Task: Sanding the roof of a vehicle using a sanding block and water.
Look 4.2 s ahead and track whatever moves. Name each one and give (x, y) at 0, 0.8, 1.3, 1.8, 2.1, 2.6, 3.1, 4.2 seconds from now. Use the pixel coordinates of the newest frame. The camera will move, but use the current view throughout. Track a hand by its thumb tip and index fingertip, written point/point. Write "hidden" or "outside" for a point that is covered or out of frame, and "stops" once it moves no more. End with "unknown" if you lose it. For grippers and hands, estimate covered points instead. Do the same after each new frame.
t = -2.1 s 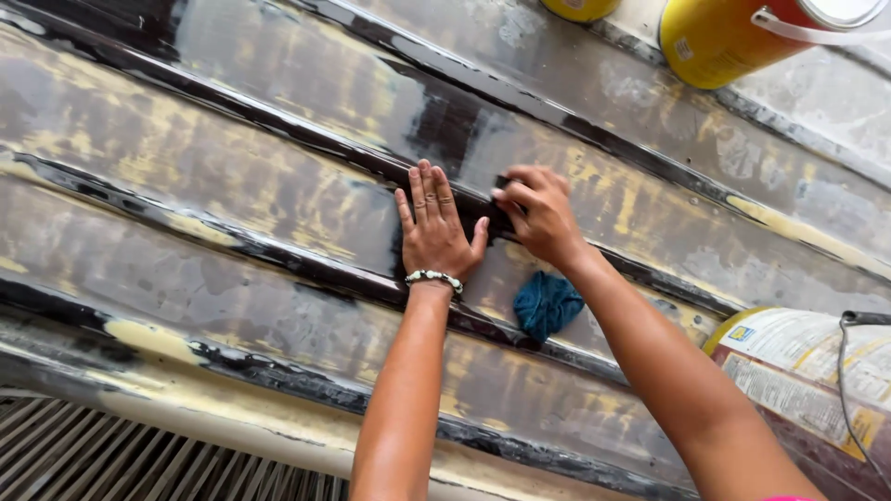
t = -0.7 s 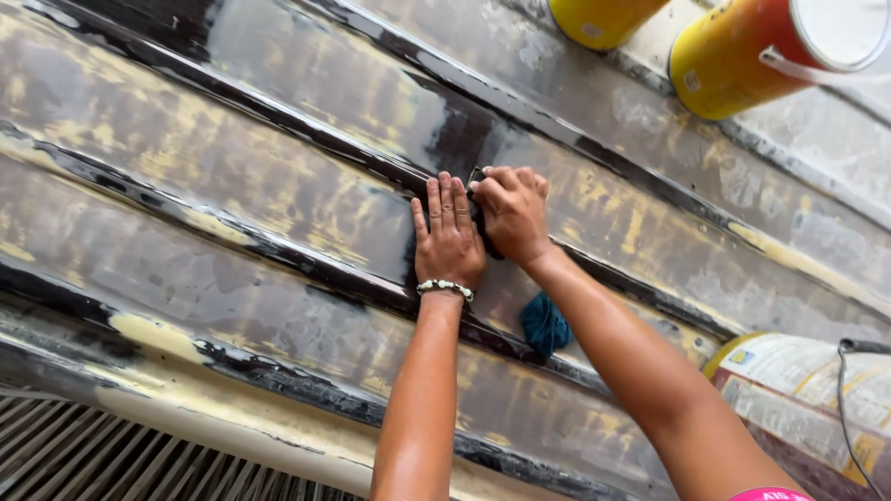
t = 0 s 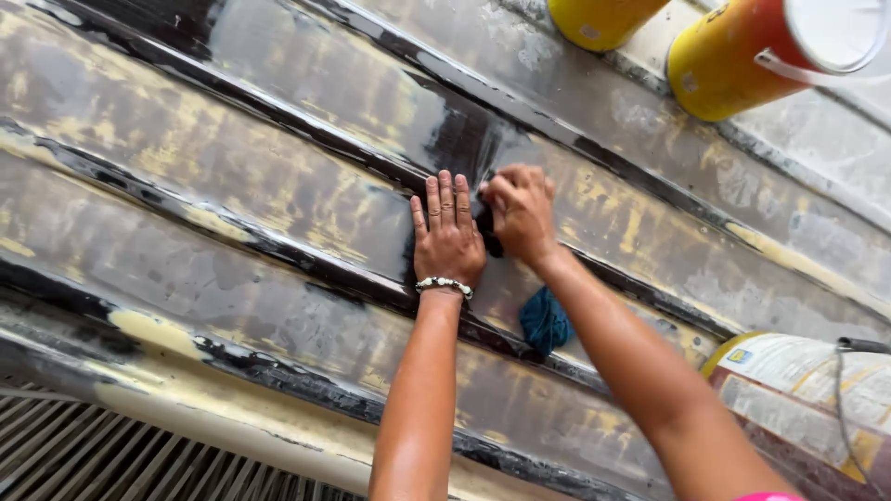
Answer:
black sanding block: (487, 199) (515, 186) (515, 141) (505, 201) (515, 174) (568, 210) (670, 255) (659, 258)
blue cloth: (547, 320) (547, 320) (547, 320) (547, 320) (547, 320) (547, 320) (547, 320) (669, 310)
left hand: (471, 218)/(452, 172) (473, 223)/(460, 176) (471, 220)/(458, 175) (487, 217)/(457, 175) (490, 221)/(461, 180) (493, 228)/(467, 184) (519, 241)/(504, 196) (688, 307)/(699, 294)
right hand: (486, 191)/(483, 186) (508, 189)/(510, 187) (510, 146)/(513, 145) (504, 190)/(509, 181) (510, 183)/(515, 176) (556, 226)/(559, 218) (655, 264)/(664, 255) (645, 262)/(665, 249)

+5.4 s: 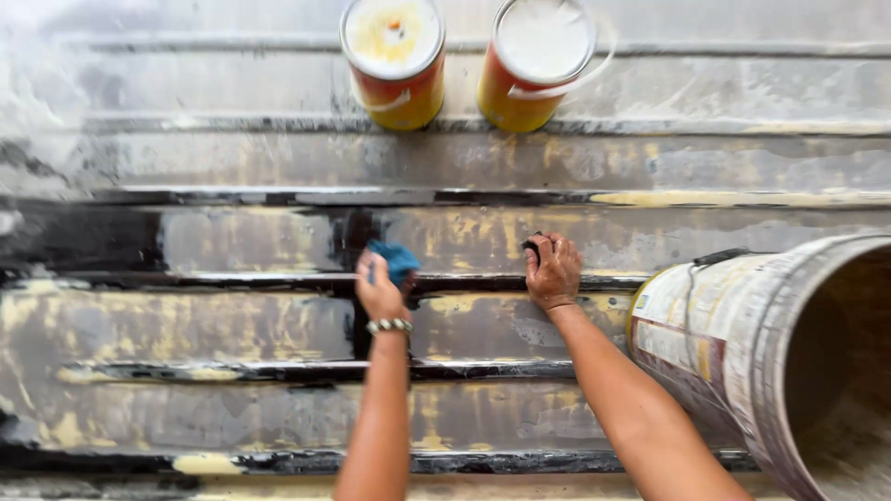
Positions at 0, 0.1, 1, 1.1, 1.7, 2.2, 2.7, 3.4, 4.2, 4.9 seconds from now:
black sanding block: (533, 248) (545, 255) hidden hidden hidden hidden hidden (575, 153) (571, 169) (590, 174)
blue cloth: (394, 262) (444, 287) hidden hidden (685, 395) outside (556, 173) (542, 183) (542, 183) (554, 179)
red and yellow can with stained lid: (395, 64) (395, 64) (395, 64) (395, 64) (395, 64) (395, 64) (395, 64) (395, 64) outside outside
red and yellow can with clean white lid: (535, 63) (535, 63) (535, 63) (535, 63) (535, 63) (535, 63) (535, 63) outside outside outside
left hand: (377, 255)/(378, 246) (422, 281)/(441, 278) (672, 357)/(668, 342) (661, 336)/(658, 323) (755, 441)/(748, 423) outside (583, 196)/(561, 148) (558, 62)/(519, 15) (478, 33)/(417, 11) (556, 157)/(549, 150)
right hand: (529, 249)/(533, 237) (538, 257)/(544, 244) (797, 390)/(811, 369) (773, 375)/(781, 354) (732, 351)/(724, 331) (820, 347)/(798, 305) (553, 181)/(563, 163) (566, 175)/(571, 141) (570, 183)/(574, 152) (586, 179)/(599, 156)

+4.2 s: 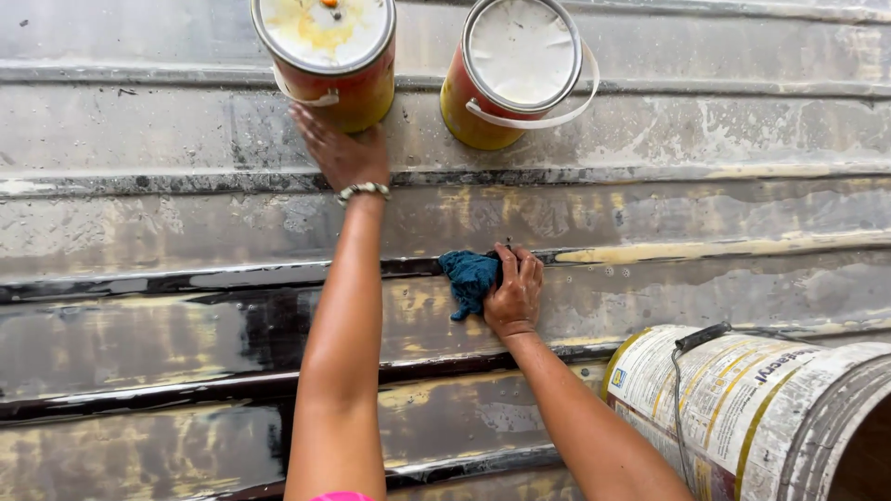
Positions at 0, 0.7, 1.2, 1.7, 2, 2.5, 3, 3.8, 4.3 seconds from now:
black sanding block: (498, 260) (517, 270) (547, 224) (572, 185) (398, 211) (417, 196) (439, 225) (487, 244) (489, 249)
blue cloth: (469, 280) (477, 281) (497, 244) (408, 229) (371, 343) (388, 341) (391, 343) (445, 285) (452, 297)
red and yellow can with stained lid: (331, 53) (323, 85) stops
left hand: (376, 114)/(293, 103) (473, 268)/(466, 256) (512, 229)/(513, 232) (433, 239)/(408, 201) (353, 333)/(327, 301) (409, 361)/(363, 298) (411, 376)/(381, 307) (451, 294)/(445, 249) (454, 313)/(444, 274)
right hand: (499, 275)/(499, 242) (514, 275)/(525, 250) (491, 221)/(496, 219) (563, 180)/(572, 171) (387, 215)/(401, 198) (409, 190)/(418, 180) (432, 221)/(434, 215) (482, 235)/(488, 224) (477, 244)/(490, 232)

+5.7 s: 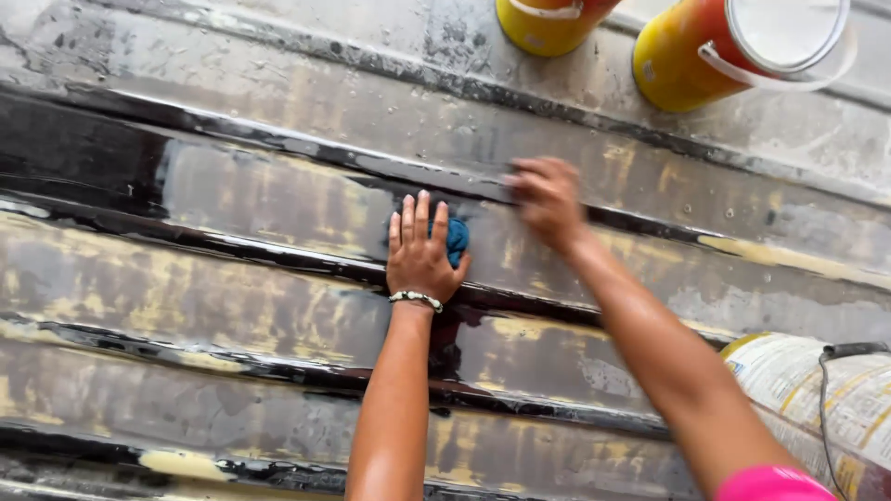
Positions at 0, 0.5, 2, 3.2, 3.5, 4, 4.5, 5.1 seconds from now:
black sanding block: (518, 182) (574, 167) (527, 117) (548, 125) (705, 153) (668, 153) (582, 140) (529, 108)
blue cloth: (452, 241) (454, 241) (505, 216) (505, 217) (508, 213) (509, 213) (503, 211) (503, 209)
left hand: (464, 256)/(441, 206) (465, 253)/(440, 207) (517, 227)/(503, 178) (516, 223)/(506, 177) (519, 218)/(504, 172) (516, 217)/(502, 171) (513, 214)/(497, 171) (510, 219)/(494, 174)
right hand: (513, 189)/(508, 185) (572, 180)/(565, 177) (534, 136)/(520, 117) (562, 120)/(575, 107) (677, 140)/(679, 133) (656, 162)/(662, 137) (588, 146)/(576, 129) (528, 120)/(530, 92)

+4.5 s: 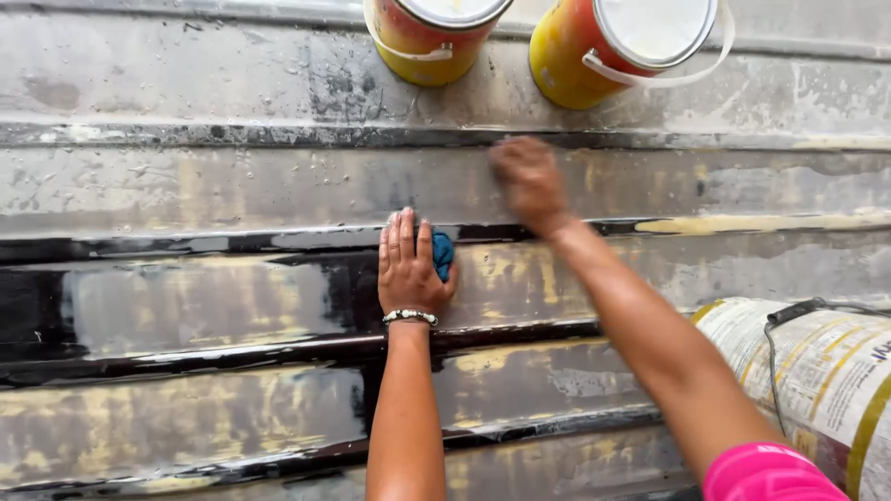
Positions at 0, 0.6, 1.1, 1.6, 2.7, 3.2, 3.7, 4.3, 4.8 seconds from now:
black sanding block: (503, 163) (440, 144) (431, 147) (449, 149) (537, 125) (494, 131) (488, 176) (405, 151) (355, 144)
right hand: (510, 167)/(493, 154) (442, 155)/(436, 128) (436, 155)/(433, 138) (446, 159)/(444, 142) (527, 135)/(524, 114) (488, 141)/(487, 119) (478, 182)/(478, 159) (401, 159)/(399, 135) (352, 157)/(344, 132)

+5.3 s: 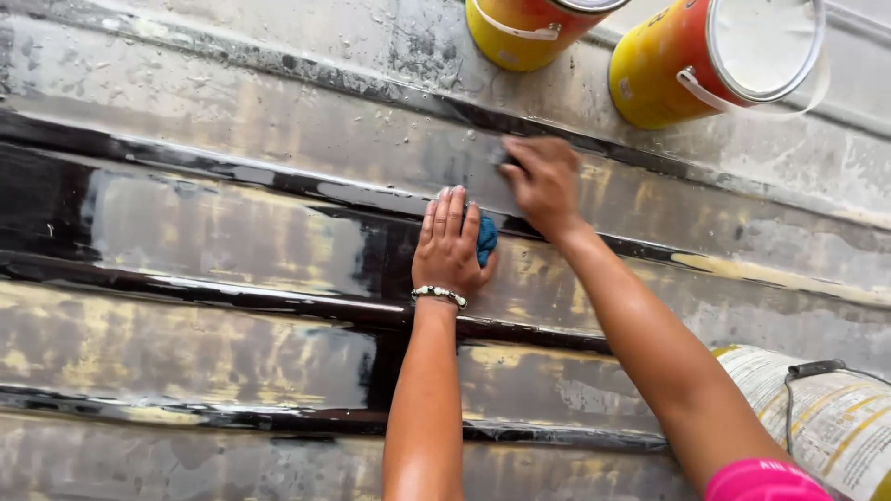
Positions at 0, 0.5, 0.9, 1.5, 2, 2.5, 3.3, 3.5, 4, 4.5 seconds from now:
black sanding block: (510, 156) (505, 175) (527, 152) (607, 308) outside outside outside outside outside (789, 307)
blue cloth: (483, 239) (465, 231) (586, 169) (537, 348) outside outside outside outside outside outside
left hand: (491, 247)/(473, 199) (470, 239)/(481, 208) (599, 174)/(577, 163) (531, 359)/(550, 317) outside outside outside outside outside/(885, 473) outside/(843, 199)
right hand: (502, 169)/(506, 143) (494, 181)/(510, 153) (529, 171)/(531, 142) (588, 309)/(614, 280) outside outside outside/(885, 483) outside outside outside

